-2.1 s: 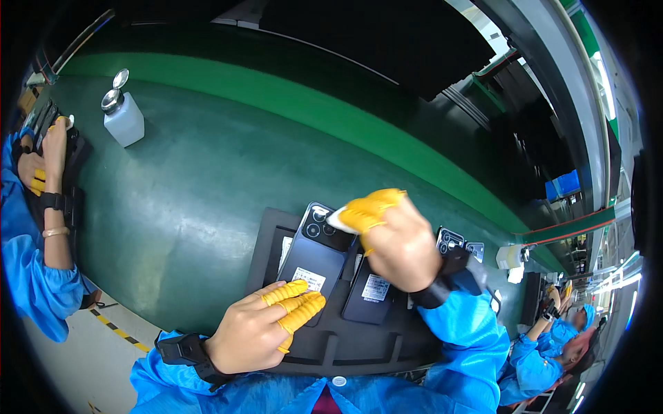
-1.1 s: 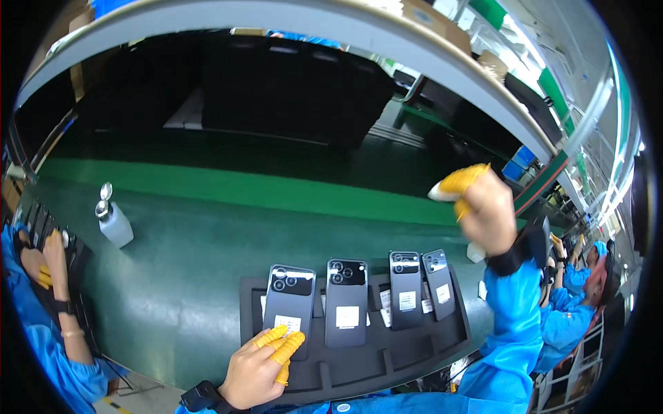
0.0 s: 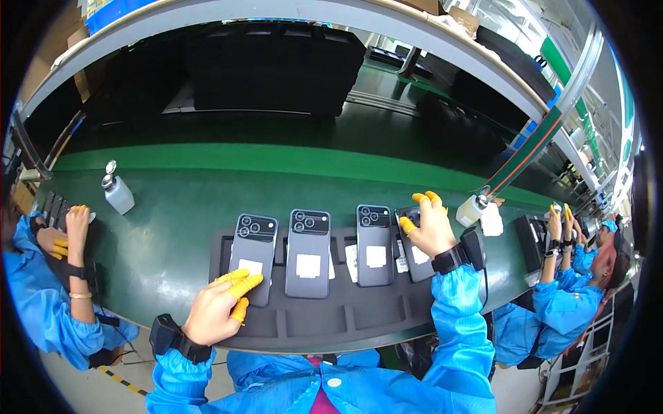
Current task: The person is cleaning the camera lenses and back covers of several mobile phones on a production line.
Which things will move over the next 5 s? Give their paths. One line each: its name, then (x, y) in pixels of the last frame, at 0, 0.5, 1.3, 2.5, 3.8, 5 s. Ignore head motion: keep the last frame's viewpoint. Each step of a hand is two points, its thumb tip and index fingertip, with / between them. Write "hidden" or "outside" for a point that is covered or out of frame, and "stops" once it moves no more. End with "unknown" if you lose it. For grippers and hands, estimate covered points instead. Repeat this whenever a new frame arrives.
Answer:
dark blue smartphone: (252, 259) (251, 259) (254, 291) (197, 257) (245, 243) (245, 243)
dark blue smartphone: (416, 246) (431, 243) (439, 268) (456, 244) (415, 238) (415, 238)
left hand: (242, 303)/(256, 281) (253, 233)/(229, 201) (270, 317)/(233, 253) (161, 249)/(199, 246) (347, 246)/(344, 201) (408, 292)/(418, 259)
right hand: (404, 223)/(417, 197) (416, 239)/(446, 198) (415, 290)/(466, 241) (475, 231)/(477, 214) (432, 218)/(418, 191) (424, 218)/(420, 210)

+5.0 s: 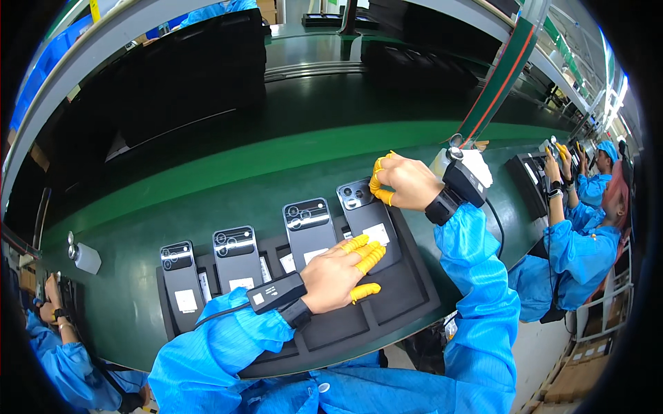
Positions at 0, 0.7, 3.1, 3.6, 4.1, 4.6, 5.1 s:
clear protective film: (368, 197) (340, 156) (466, 312) (466, 312) (467, 314) (469, 312) (458, 333)
left hand: (377, 288)/(382, 247) (377, 293)/(381, 246) (238, 286)/(234, 265) (238, 288)/(235, 267) (239, 290)/(237, 270) (240, 291)/(238, 270) (231, 282)/(224, 262)
right hand: (383, 192)/(376, 184) (356, 142)/(353, 135) (466, 314)/(484, 298) (471, 314)/(478, 308) (471, 314)/(481, 306) (476, 312)/(488, 300) (498, 265)/(511, 245)

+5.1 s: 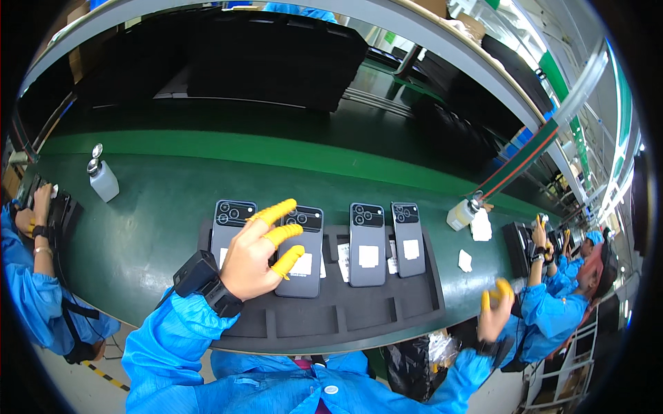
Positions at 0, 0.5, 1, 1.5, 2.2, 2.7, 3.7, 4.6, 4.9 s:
dark blue smartphone: (300, 252) (300, 252) (300, 252) (307, 264) (303, 281) (250, 234) (292, 250) (308, 269) (298, 290)
dark blue smartphone: (368, 244) (368, 244) (373, 255) (392, 276) (382, 280) (407, 241) (368, 257) (365, 281) (365, 281)
left hand: (296, 252)/(297, 232) (281, 245)/(290, 230) (298, 218)/(280, 188) (333, 226)/(303, 200) (320, 323)/(318, 258) (202, 212)/(252, 219) (316, 294)/(273, 197) (332, 265)/(297, 228) (323, 268)/(286, 229)
right hand: (484, 297)/(497, 283) (335, 214)/(361, 194) (358, 223)/(383, 197) (358, 310)/(410, 232) (361, 310)/(388, 247) (443, 233)/(403, 230) (348, 252)/(374, 206) (417, 248)/(433, 232) (397, 219)/(419, 199)

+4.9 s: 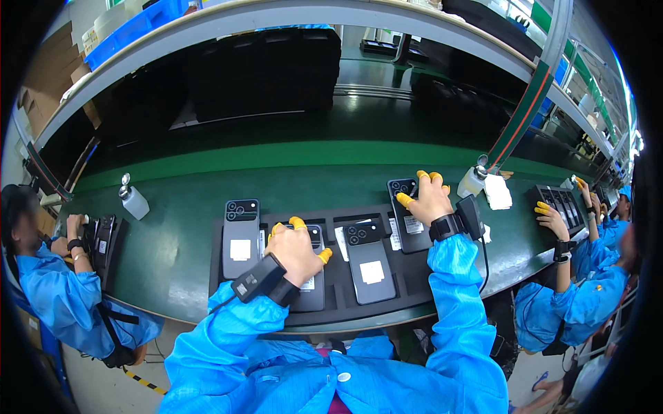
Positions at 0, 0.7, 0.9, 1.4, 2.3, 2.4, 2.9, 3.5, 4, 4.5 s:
dark blue smartphone: (240, 239) (240, 239) (232, 249) (217, 247) (223, 229) (224, 237) (229, 231) (221, 232) (261, 146) (420, 130)
dark blue smartphone: (309, 277) (305, 270) (301, 286) (283, 279) (284, 233) (286, 240) (286, 237) (283, 240) (307, 153) (446, 133)
dark blue smartphone: (369, 263) (369, 263) (369, 280) (353, 273) (354, 230) (357, 236) (355, 235) (353, 237) (358, 155) (470, 138)
dark blue smartphone: (408, 215) (408, 215) (412, 222) (405, 235) (404, 225) (408, 231) (407, 231) (408, 237) (396, 160) (483, 142)
black foam tray: (334, 266) (333, 266) (330, 279) (317, 268) (314, 224) (315, 230) (318, 230) (313, 229) (330, 151) (420, 133)
left hand: (327, 253)/(289, 220) (217, 280)/(205, 270) (208, 291)/(197, 280) (189, 287)/(182, 277) (197, 246)/(188, 234) (197, 253)/(187, 241) (197, 256)/(188, 244) (198, 253)/(188, 240) (241, 153)/(232, 152) (362, 139)/(356, 133)
right hand: (403, 198)/(423, 175) (445, 260)/(452, 249) (452, 282)/(458, 268) (441, 280)/(449, 264) (442, 243)/(451, 229) (444, 248)/(452, 235) (439, 249)/(446, 235) (438, 248)/(444, 235) (417, 163)/(424, 158) (371, 218)/(371, 194)

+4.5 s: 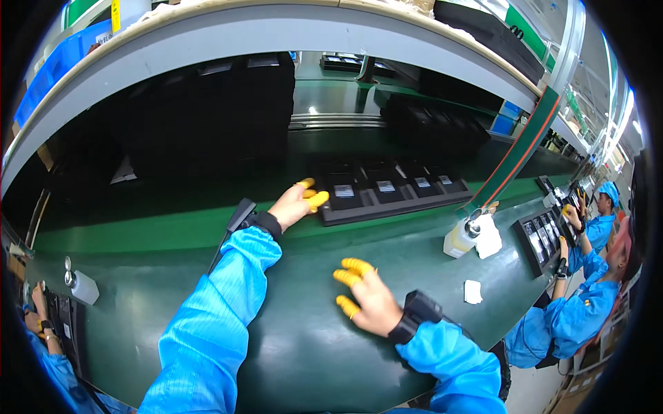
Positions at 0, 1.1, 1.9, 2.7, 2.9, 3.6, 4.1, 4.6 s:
black foam tray: (398, 190) (438, 198) stops
black foam tray: (212, 70) (218, 76) (237, 338) (261, 348) (268, 369) (272, 360) (275, 358) (279, 355)
dark blue smartphone: hidden hidden (146, 325) (174, 347) (176, 374) (179, 365) (182, 366) (189, 362)
dark blue smartphone: hidden hidden (198, 333) (234, 350) (243, 374) (245, 365) (248, 365) (251, 361)
dark blue smartphone: hidden hidden (265, 336) (299, 348) (316, 367) (317, 358) stops
dark blue smartphone: hidden hidden (341, 332) (364, 342) (387, 356) (385, 346) (385, 349) (380, 343)
left hand: (323, 194)/(315, 182) (189, 98)/(188, 75) (273, 397)/(280, 391) (148, 345)/(136, 335) (151, 371)/(136, 361) (150, 365)/(139, 355) (155, 366)/(143, 357) (161, 361)/(149, 351)
right hand: (340, 300)/(337, 274) (330, 318)/(323, 297) (366, 343)/(374, 318) (397, 332)/(407, 321) (423, 341)/(433, 331) (417, 337)/(427, 326) (420, 336)/(431, 326) (410, 329)/(418, 319)

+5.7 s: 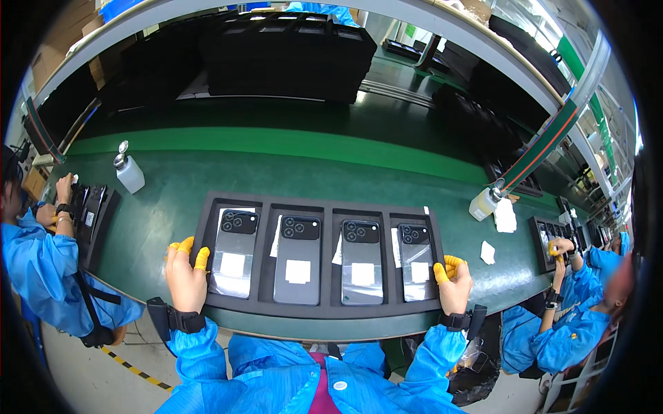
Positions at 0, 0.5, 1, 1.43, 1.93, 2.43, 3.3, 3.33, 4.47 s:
dark blue smartphone: (234, 254) (233, 256) (233, 256) (233, 256) (233, 256) (233, 256) (240, 258) (240, 258) (232, 210)
dark blue smartphone: (417, 263) (419, 265) (419, 265) (419, 265) (419, 265) (419, 265) (414, 269) (415, 268) (418, 217)
left hand: (201, 252)/(191, 241) (105, 243)/(77, 185) (156, 304)/(71, 171) (177, 314)/(103, 221) (158, 292)/(92, 187) (130, 287)/(71, 195) (254, 210)/(247, 208) (255, 210)/(247, 207) (321, 229)/(308, 220)
right hand: (436, 267)/(443, 261) (532, 274)/(550, 242) unknown

